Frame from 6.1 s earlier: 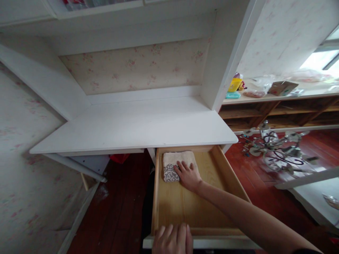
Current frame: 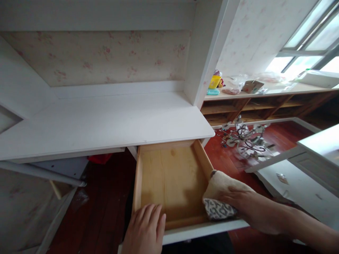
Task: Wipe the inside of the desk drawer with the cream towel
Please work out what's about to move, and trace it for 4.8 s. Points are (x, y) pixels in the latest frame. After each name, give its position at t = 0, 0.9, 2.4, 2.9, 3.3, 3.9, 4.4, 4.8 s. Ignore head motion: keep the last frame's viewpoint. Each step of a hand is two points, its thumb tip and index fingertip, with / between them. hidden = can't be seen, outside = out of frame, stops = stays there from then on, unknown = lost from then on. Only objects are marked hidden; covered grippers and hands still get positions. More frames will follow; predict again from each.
cream towel with gray pattern: (221, 195) (196, 151) (144, 176) (158, 184) (186, 172) (190, 151) (191, 155) (190, 176)
white-fronted wooden desk drawer: (176, 190) (178, 190) hidden (177, 162) (172, 160) (168, 153) stops
right hand: (238, 212)/(214, 201) (203, 160)/(196, 159) (141, 196)/(128, 196) (168, 202)/(164, 200) (195, 184)/(187, 184) (193, 161)/(188, 161) (192, 172)/(186, 168) (199, 175)/(193, 169)

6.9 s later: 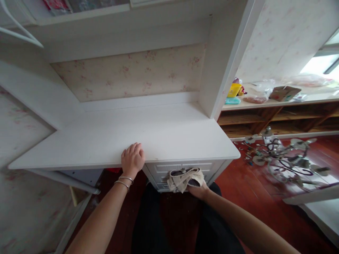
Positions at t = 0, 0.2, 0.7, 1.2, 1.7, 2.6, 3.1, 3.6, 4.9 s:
cream towel with gray pattern: (184, 179) (168, 180) (170, 177) (208, 175) (175, 181) (187, 193) (216, 181) (194, 171) (161, 178)
right hand: (182, 181)/(181, 177) (168, 185)/(162, 179) (177, 183)/(173, 179) (213, 181)/(211, 182) (182, 186)/(179, 186) (194, 190)/(189, 179) (219, 179)/(222, 175) (197, 163)/(199, 161) (161, 177)/(163, 175)

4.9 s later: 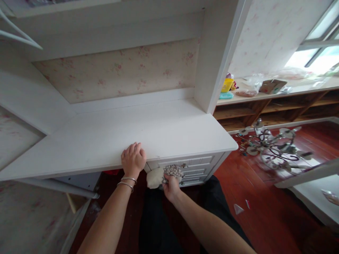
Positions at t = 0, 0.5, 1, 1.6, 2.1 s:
cream towel with gray pattern: (163, 176) (212, 166) (160, 171) (202, 172) (248, 136)
right hand: (163, 174)/(166, 172) (214, 162)/(216, 158) (162, 168)/(163, 165) (202, 168)/(205, 166) (247, 133)/(249, 131)

